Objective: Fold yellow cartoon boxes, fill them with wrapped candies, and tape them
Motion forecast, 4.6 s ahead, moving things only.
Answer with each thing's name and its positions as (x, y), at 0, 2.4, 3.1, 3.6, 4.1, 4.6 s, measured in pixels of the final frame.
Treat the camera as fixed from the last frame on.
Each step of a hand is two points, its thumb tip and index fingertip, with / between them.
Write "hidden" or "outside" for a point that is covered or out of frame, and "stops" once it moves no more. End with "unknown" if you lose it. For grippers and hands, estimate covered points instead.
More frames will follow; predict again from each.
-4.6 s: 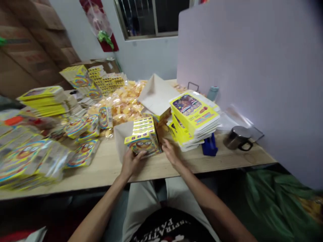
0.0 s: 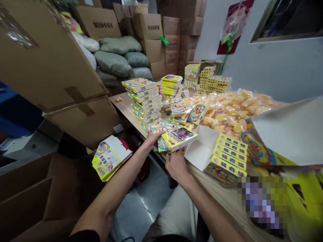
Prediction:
bunch of small yellow cartoon boxes: (169, 135) (185, 136) (213, 138) (216, 144) (206, 144) (206, 144)
left hand: (166, 131)/(161, 127) (179, 136)/(181, 122) unknown

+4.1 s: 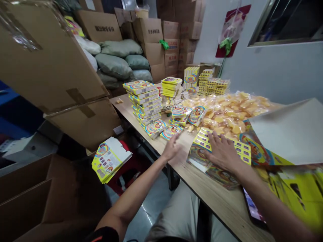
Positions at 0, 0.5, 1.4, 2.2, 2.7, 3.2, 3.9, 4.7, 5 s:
black smartphone: (255, 206) (255, 206) (255, 206) (255, 206) (255, 206) (255, 206) outside hidden hidden
cartoon display carton with white interior: (218, 158) (217, 157) (219, 154) (217, 151) (192, 145) (191, 142) stops
bunch of small yellow cartoon boxes: (203, 143) (203, 143) (203, 143) (212, 143) (187, 139) (183, 135) stops
small yellow cartoon box: (155, 127) (153, 127) (195, 154) (203, 151) (183, 151) (183, 147) stops
left hand: (182, 144)/(180, 133) (151, 127)/(147, 123) (191, 158)/(189, 155) (199, 131)/(202, 131) (171, 138)/(179, 136) (182, 161)/(173, 148) (263, 188)/(255, 187) (257, 180)/(250, 180) (263, 183)/(256, 182)
right hand: (201, 149)/(208, 133) (210, 141)/(212, 126) (205, 157)/(189, 139) (241, 175)/(251, 157) (219, 167)/(225, 152) outside/(282, 222) (280, 225)/(274, 211) (275, 217)/(272, 212) (285, 220)/(280, 212)

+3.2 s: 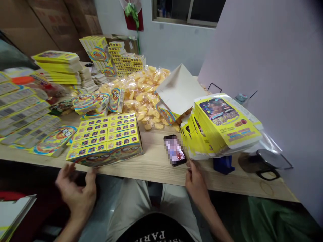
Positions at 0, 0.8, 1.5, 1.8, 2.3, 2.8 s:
black smartphone: (175, 150) (176, 148) (164, 147) (167, 146) (169, 145) (165, 139)
left hand: (98, 170)/(79, 163) (173, 145)/(171, 147) (158, 147)/(159, 148) (161, 147)/(162, 147) (163, 147)/(162, 147) (160, 138)/(160, 138)
right hand: (188, 171)/(187, 158) (184, 163)/(183, 155) (176, 163)/(176, 160) (181, 161)/(180, 156) (180, 161)/(182, 155) (174, 159)/(178, 163)

